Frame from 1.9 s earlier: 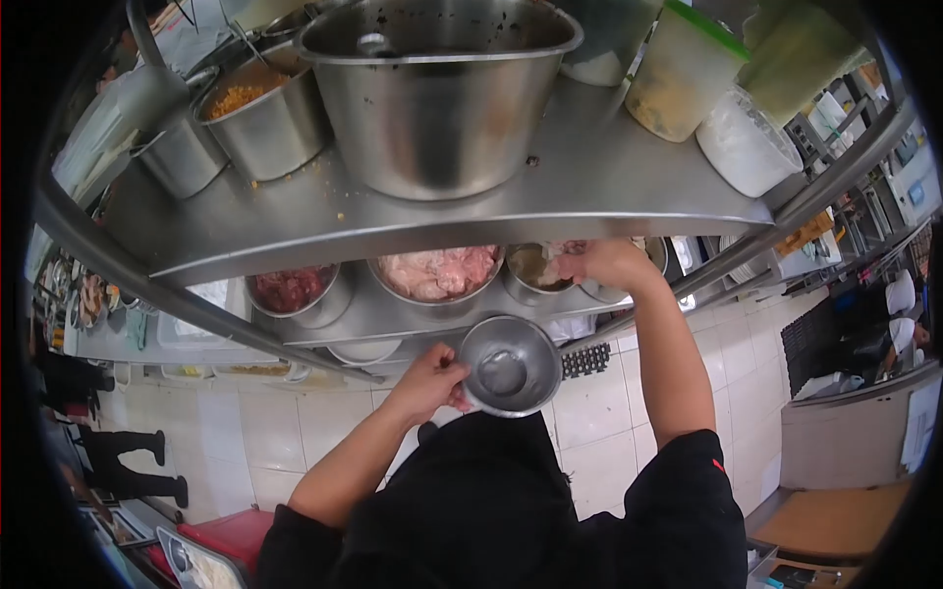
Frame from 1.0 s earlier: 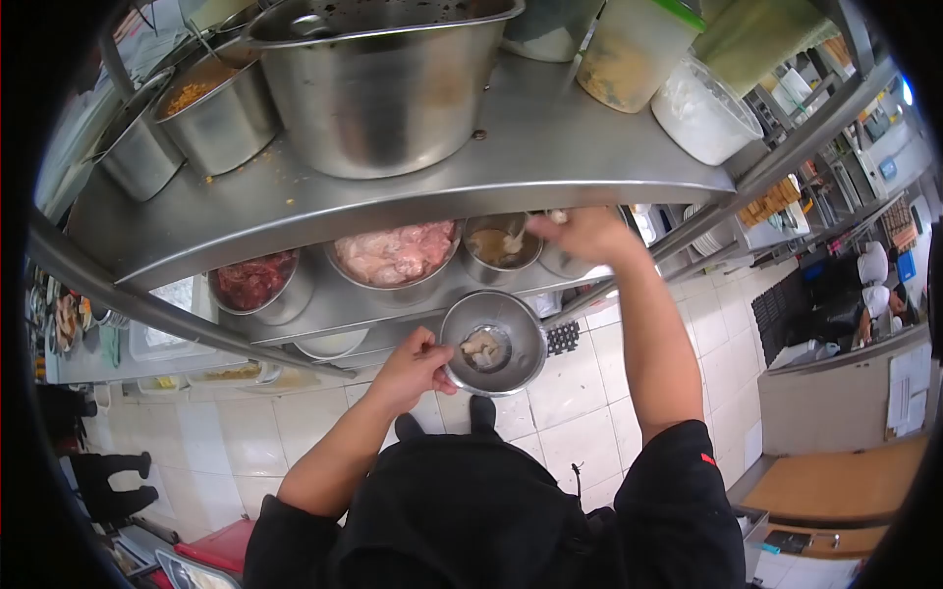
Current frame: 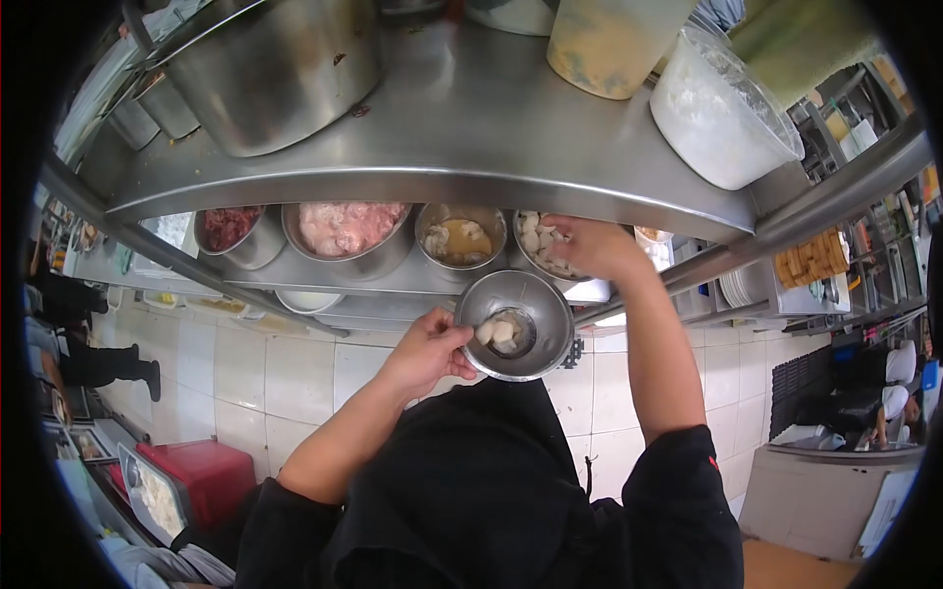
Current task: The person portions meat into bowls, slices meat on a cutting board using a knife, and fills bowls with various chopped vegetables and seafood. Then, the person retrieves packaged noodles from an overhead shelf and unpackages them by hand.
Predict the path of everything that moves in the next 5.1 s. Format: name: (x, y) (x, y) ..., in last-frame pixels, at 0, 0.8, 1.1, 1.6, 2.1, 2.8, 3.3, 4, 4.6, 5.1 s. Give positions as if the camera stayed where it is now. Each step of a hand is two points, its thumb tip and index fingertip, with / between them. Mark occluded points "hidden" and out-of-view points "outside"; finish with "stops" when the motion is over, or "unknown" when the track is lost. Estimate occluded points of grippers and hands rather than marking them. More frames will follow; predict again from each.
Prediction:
small steel bowl: (514, 325) (479, 340) (429, 351) (392, 338) (383, 370) (400, 362) (412, 365) (407, 364) (427, 355) (412, 343)
raw shrimp pieces: (508, 333) (468, 350) (417, 357) (375, 348) hidden hidden hidden hidden hidden hidden
white fish ball pieces: (495, 333) (457, 340) (410, 349) (370, 340) (371, 367) (390, 362) (400, 366) hidden hidden hidden
small brown meat pieces: hidden hidden hidden (411, 244) (365, 377) (381, 373) (388, 370) hidden hidden hidden
handful of cooked meat slices: hidden hidden hidden hidden hidden (481, 74) (413, 254) (398, 370) (416, 362) (398, 346)
handful of pale fish cake strips: hidden hidden hidden hidden hidden hidden hidden hidden (542, 177) (472, 231)
left hand: (470, 327)/(457, 330) (433, 348)/(421, 355) (388, 365)/(382, 369) (358, 350)/(352, 359) (358, 389)/(357, 396) (375, 386)/(373, 391) (380, 383)/(376, 389) (379, 388)/(373, 395) (395, 373)/(389, 379) (377, 369)/(371, 372)
right hand: (550, 250)/(543, 227) (490, 175)/(490, 158) (466, 174)/(463, 162) (410, 233)/(411, 211) (464, 99)/(464, 90) (478, 65)/(475, 65) (440, 244)/(421, 224) (533, 136)/(537, 125) (554, 158)/(554, 146) (476, 250)/(476, 235)

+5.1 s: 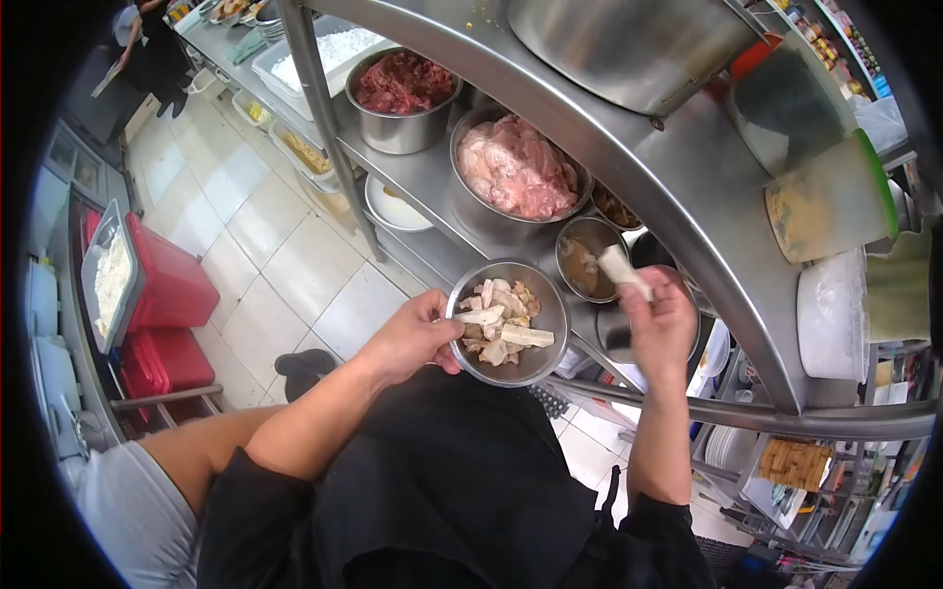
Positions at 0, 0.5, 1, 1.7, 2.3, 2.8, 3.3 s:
small steel bowl: (507, 322) (471, 311) (184, 96) outside hidden hidden hidden
handful of cooked meat slices: (498, 317) (466, 311) (184, 99) hidden hidden hidden hidden
handful of pale fish cake strips: (622, 271) (464, 311) (183, 98) (251, 0) hidden hidden hidden
left hand: (464, 323)/(454, 322) (416, 306)/(407, 306) (170, 117)/(171, 119) (238, 16)/(240, 22) (318, 255)/(322, 254) (430, 310)/(427, 304) (596, 415)/(586, 395)
right hand: (624, 289)/(631, 278) (530, 319)/(537, 290) (340, 244)/(342, 224) (316, 220)/(334, 219) (385, 415)/(407, 419) (548, 477)/(564, 480) (580, 533)/(569, 545)

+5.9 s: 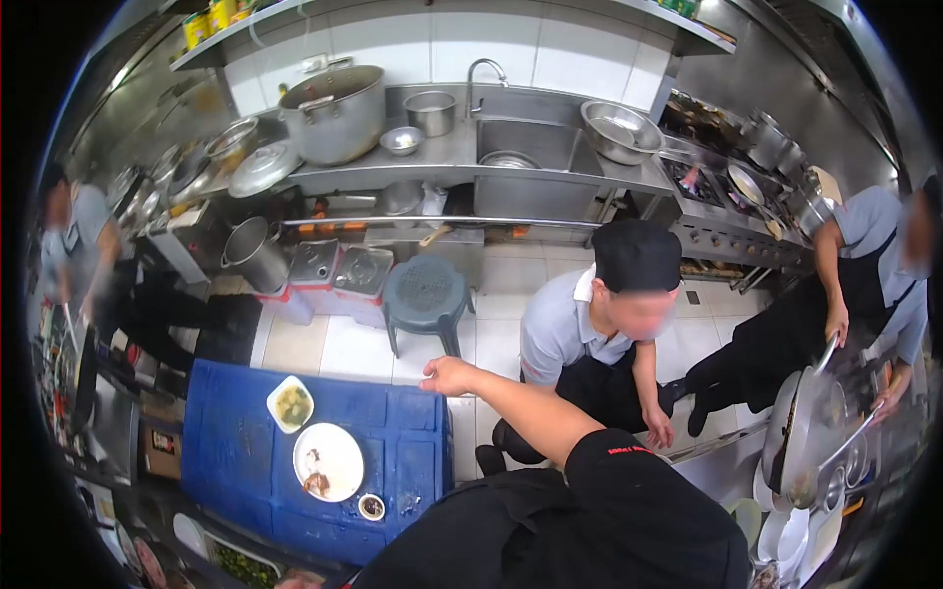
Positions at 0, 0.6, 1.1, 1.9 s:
left hand: (305, 569)/(312, 558) (478, 311)/(465, 296) (476, 230)/(464, 218) outside/(466, 3)
right hand: (423, 381)/(431, 367) (508, 313)/(509, 313) (537, 291)/(536, 290) (553, 212)/(553, 215)

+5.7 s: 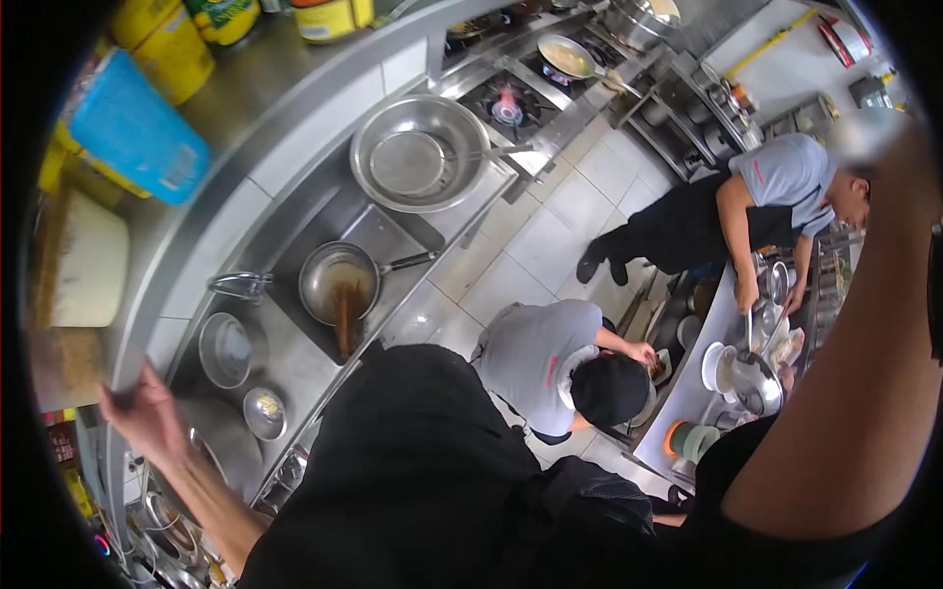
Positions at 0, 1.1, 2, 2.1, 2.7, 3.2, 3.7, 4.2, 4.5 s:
clear bag of noodles: hidden hidden hidden hidden (656, 535) (677, 537) (681, 556) (695, 584) (706, 582)

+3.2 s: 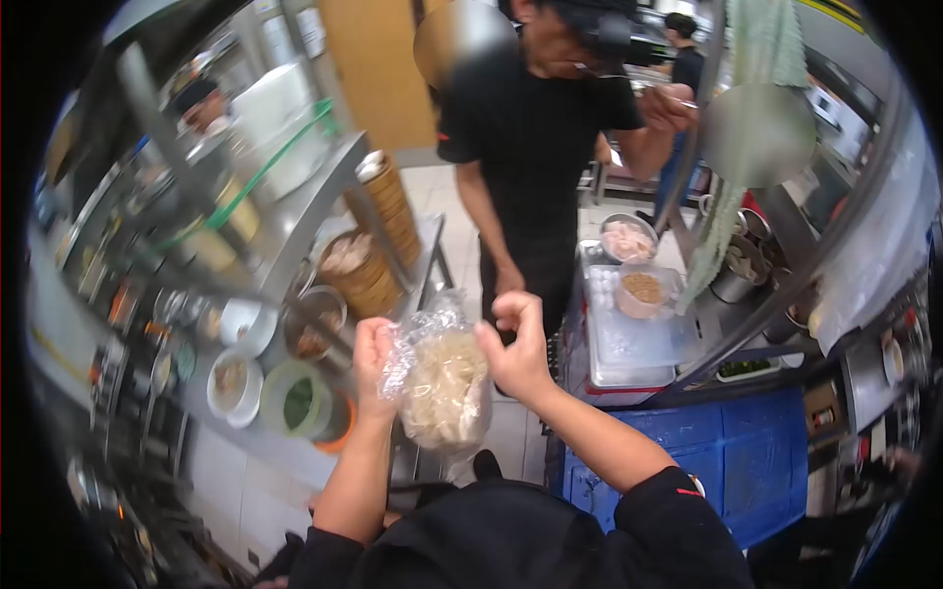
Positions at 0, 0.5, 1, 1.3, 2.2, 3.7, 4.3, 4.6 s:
clear bag of noodles: (442, 383) (513, 267) (566, 150) (555, 121) (623, 131) (764, 136) (791, 160) (805, 165)
left hand: (392, 327)/(400, 329) (504, 216)/(505, 214) (565, 154)/(549, 143) (537, 133)/(525, 125) (622, 130)/(632, 129) (752, 126)/(754, 127) (780, 156)/(779, 154) (809, 167)/(805, 163)
right hand: (471, 340)/(484, 322) (530, 224)/(535, 227) (571, 142)/(590, 147) (549, 126)/(572, 128) (639, 130)/(635, 129) (750, 131)/(752, 134) (786, 152)/(789, 155) (804, 168)/(808, 169)

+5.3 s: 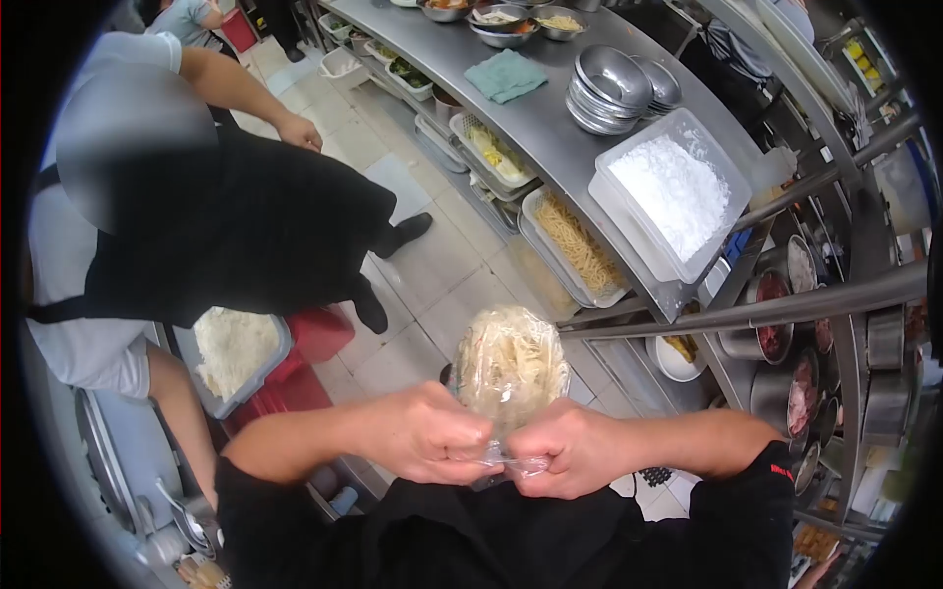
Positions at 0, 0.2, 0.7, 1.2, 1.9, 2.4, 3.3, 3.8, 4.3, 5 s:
clear bag of noodles: (510, 375) (526, 363) (512, 383) (566, 340) (546, 369) (497, 358) (542, 314) (586, 307) (564, 346) (559, 352)
left hand: (490, 468)/(452, 450) (517, 434)/(481, 426) (490, 391)/(479, 370) (541, 309)/(538, 304) (520, 435)/(501, 424) (536, 349)/(491, 351) (514, 373)/(479, 258) (565, 264)/(566, 257) (529, 310)/(534, 295) (461, 308)/(459, 296)
right hand: (518, 478)/(544, 466) (551, 410)/(552, 392) (531, 327)/(523, 330) (588, 328)/(586, 322) (564, 452)/(586, 443) (494, 321)/(457, 345) (547, 215)/(538, 207) (632, 287)/(632, 264) (579, 304)/(579, 303) (624, 335)/(640, 354)

